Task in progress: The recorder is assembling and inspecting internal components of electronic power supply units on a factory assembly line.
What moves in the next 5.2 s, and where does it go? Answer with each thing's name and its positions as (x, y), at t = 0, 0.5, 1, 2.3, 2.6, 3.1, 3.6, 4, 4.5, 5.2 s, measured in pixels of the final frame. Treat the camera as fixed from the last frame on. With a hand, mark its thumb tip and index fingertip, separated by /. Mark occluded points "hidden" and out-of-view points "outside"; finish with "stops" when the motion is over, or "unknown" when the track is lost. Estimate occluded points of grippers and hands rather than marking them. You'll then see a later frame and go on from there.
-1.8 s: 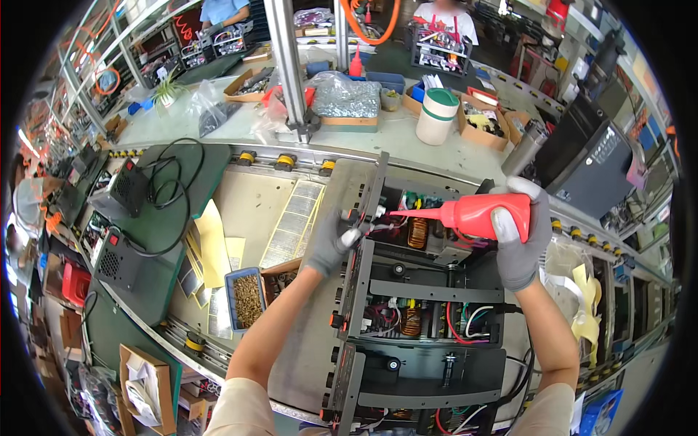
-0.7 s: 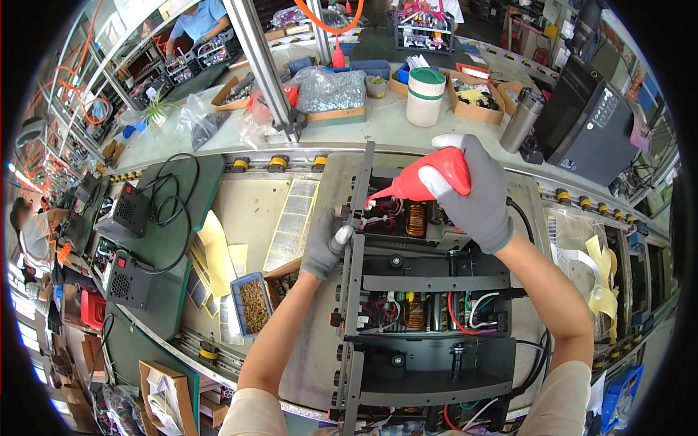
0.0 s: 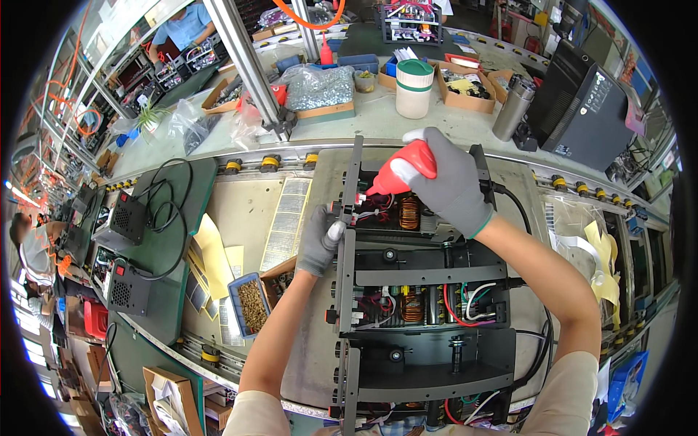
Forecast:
red squeeze bottle: (402, 171) (398, 172) (434, 168) (562, 283) (627, 280) (371, 210) (392, 193) (563, 316) (528, 272) (530, 267)
open black power supply unit: (414, 206) (413, 206) (417, 204) (471, 203) stops
open black power supply unit: (419, 291) (419, 291) (419, 291) (427, 252) (405, 271) (403, 276) (405, 273) (418, 267) (414, 280) (415, 276)
left hand: (344, 222)/(338, 214) (346, 223)/(339, 213) (348, 212)/(342, 207) (347, 267)/(355, 249) (338, 308)/(353, 296) (341, 312)/(353, 303) (335, 301)/(355, 295) (368, 242)/(370, 236) (343, 293)/(323, 247) (352, 310)/(335, 265)
right hand: (399, 164)/(413, 140) (392, 168)/(407, 143) (435, 169)/(448, 140) (589, 272)/(565, 267) (648, 270)/(626, 252) (359, 205)/(382, 165) (391, 191)/(409, 146) (574, 331)/(607, 276) (523, 271)/(553, 237) (531, 256)/(557, 229)

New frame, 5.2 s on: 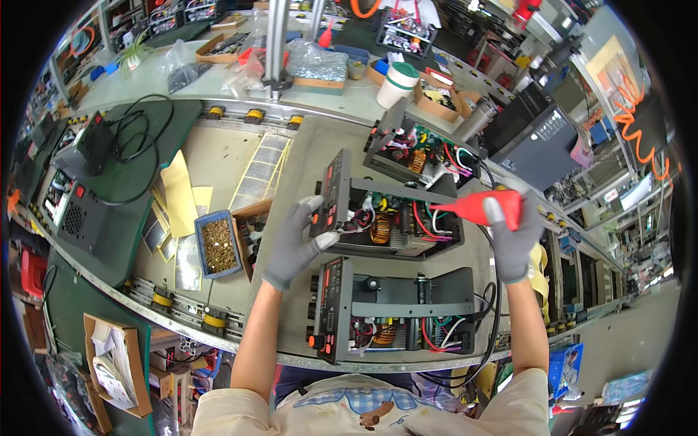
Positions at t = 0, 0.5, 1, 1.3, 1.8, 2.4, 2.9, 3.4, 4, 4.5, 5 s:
red squeeze bottle: (486, 208) (386, 183) (366, 188) (368, 191) (419, 214) (393, 196) (408, 206) (367, 198) (380, 196) (391, 202) (390, 203)
open black power supply unit: (389, 219) (378, 216) (378, 222) (379, 224) (387, 201) (396, 197) (393, 184) stops
left hand: (336, 239)/(321, 201) (337, 236)/(319, 202) (338, 236)/(321, 206) (338, 236)/(322, 206) (337, 202)/(328, 187) (333, 184)/(325, 182) (325, 156)/(320, 164) (327, 157)/(319, 166) (328, 158)/(320, 163) (331, 160)/(314, 167) (331, 159)/(315, 167)
right hand: (489, 198)/(506, 186) (368, 182)/(378, 149) (356, 192)/(360, 163) (354, 194)/(360, 167) (412, 215)/(426, 189) (382, 199)/(393, 174) (398, 222)/(419, 189) (371, 211)/(367, 185) (371, 209)/(386, 174) (384, 217)/(407, 190) (383, 217)/(400, 186)

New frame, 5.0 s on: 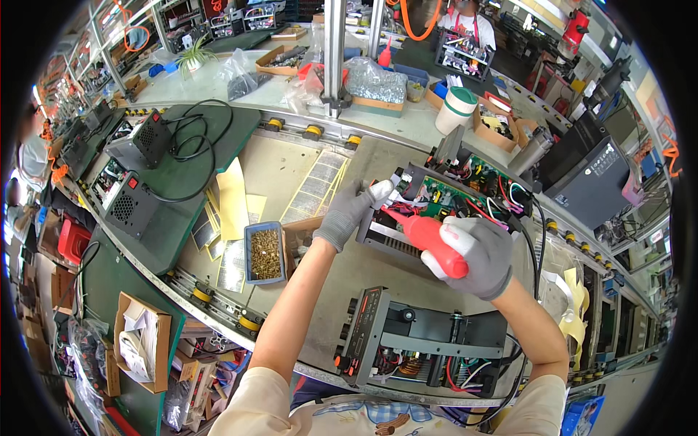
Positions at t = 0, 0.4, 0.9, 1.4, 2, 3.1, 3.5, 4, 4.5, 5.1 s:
red squeeze bottle: (433, 242) (444, 230) (436, 235) (482, 251) (447, 242) (424, 247) (421, 239) (556, 335) (524, 403) (505, 412)
open black power supply unit: (438, 216) (440, 215) (439, 215) (425, 252) hidden (433, 240) (430, 243) (452, 248) (457, 259) (457, 259)
left hand: (384, 186)/(369, 190) (384, 188)/(371, 194) (385, 187)/(369, 190) (357, 252)/(352, 224) unknown
right hand: (426, 253)/(444, 227) (439, 241)/(460, 215) (430, 247)/(451, 222) (485, 257)/(507, 225) (442, 246)/(464, 213) (416, 254)/(429, 231) (414, 245)/(429, 217) (574, 349)/(573, 320) (521, 404)/(556, 391) (497, 407)/(523, 408)

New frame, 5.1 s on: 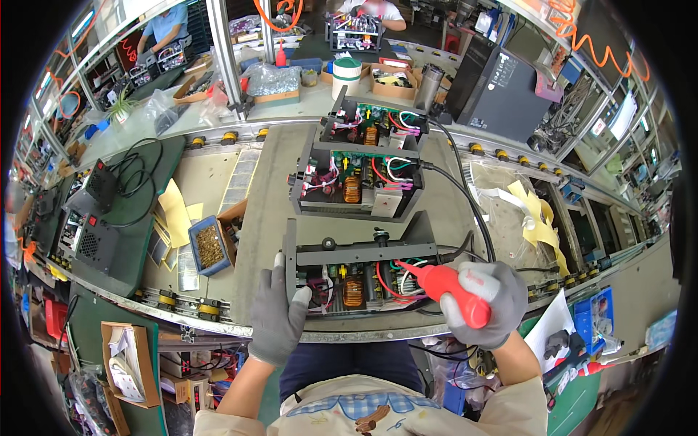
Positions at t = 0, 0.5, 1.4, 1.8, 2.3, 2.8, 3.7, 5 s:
red squeeze bottle: (449, 291) (539, 260) (340, 244) (320, 247) (521, 220) (551, 268) (521, 254) (302, 271)
open black power supply unit: (361, 272) (360, 279) (372, 320) (372, 318) (362, 284) (358, 277) (358, 277) (352, 277)
left hand: (308, 291)/(280, 256) (311, 314)/(276, 277) (327, 381)/(287, 362) (310, 375)/(287, 364) (309, 317)/(277, 278) outside/(237, 400) (296, 355)/(258, 299) (304, 322)/(279, 286)
right hand: (443, 293)/(463, 274) (555, 281)/(589, 229) (340, 242)/(332, 193) (316, 248)/(309, 208) (554, 216)/(546, 183) (578, 273)/(566, 248) (545, 265)/(536, 235) (302, 268)/(270, 234)

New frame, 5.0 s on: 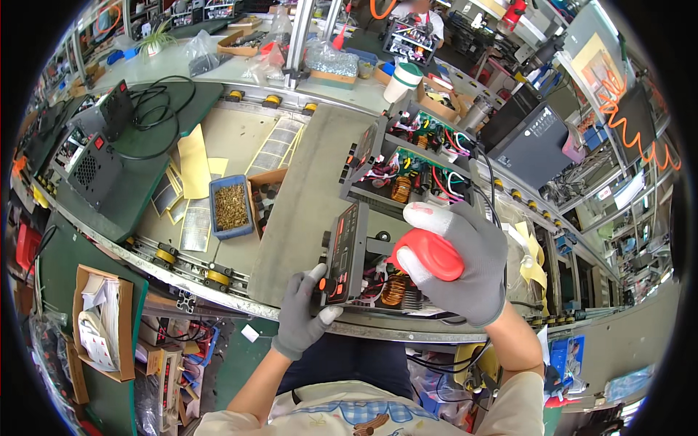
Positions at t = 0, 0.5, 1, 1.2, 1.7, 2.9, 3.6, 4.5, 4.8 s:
red squeeze bottle: (425, 255) (397, 255) (376, 256) (383, 263) (520, 284) (420, 263) (477, 304) (438, 306) (455, 322)
open black power supply unit: (399, 272) (396, 273) (399, 278) (399, 277) (412, 260) (427, 260) stops
left hand: (343, 311)/(319, 267) (346, 313)/(321, 267) (347, 312)/(320, 267) (344, 312)/(319, 268) (350, 272)/(328, 234) (355, 262)/(336, 227) (353, 243)/(341, 217) stops
right hand: (411, 253)/(411, 210) (381, 254)/(369, 216) (364, 260)/(350, 222) (368, 264)/(357, 227) (540, 288)/(555, 250) (409, 259)/(427, 230) (475, 322)/(513, 295) (426, 320)/(470, 299) (438, 339)/(492, 325)

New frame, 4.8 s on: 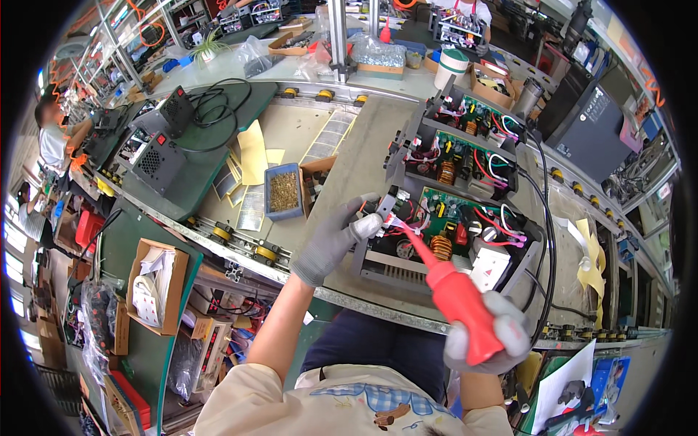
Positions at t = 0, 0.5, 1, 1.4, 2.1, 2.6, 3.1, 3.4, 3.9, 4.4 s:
red squeeze bottle: (462, 308) (426, 275) (445, 273) (441, 297) (450, 309) (409, 283) (435, 300) (485, 317) (452, 293) (455, 284)
open black power supply unit: (447, 240) (445, 243) (444, 242) (446, 237) (445, 242) (446, 247) (443, 250) (434, 256) stops
left hand: (379, 221)/(377, 198) (378, 228)/(373, 200) (377, 230)/(374, 202) (380, 223)/(375, 198) (377, 227)/(372, 200) (372, 238)/(367, 206) (368, 250)/(365, 214) (359, 271)/(354, 229) (387, 294)/(361, 232) (385, 295)/(351, 235)
right hand: (446, 327)/(500, 319) (411, 279)/(444, 264) (436, 288)/(471, 263) (422, 308)/(469, 295) (430, 318)/(479, 310) (399, 288)/(425, 269) (425, 311)/(466, 285) (487, 339)/(528, 311) (441, 305)/(480, 279) (442, 294)/(481, 266)

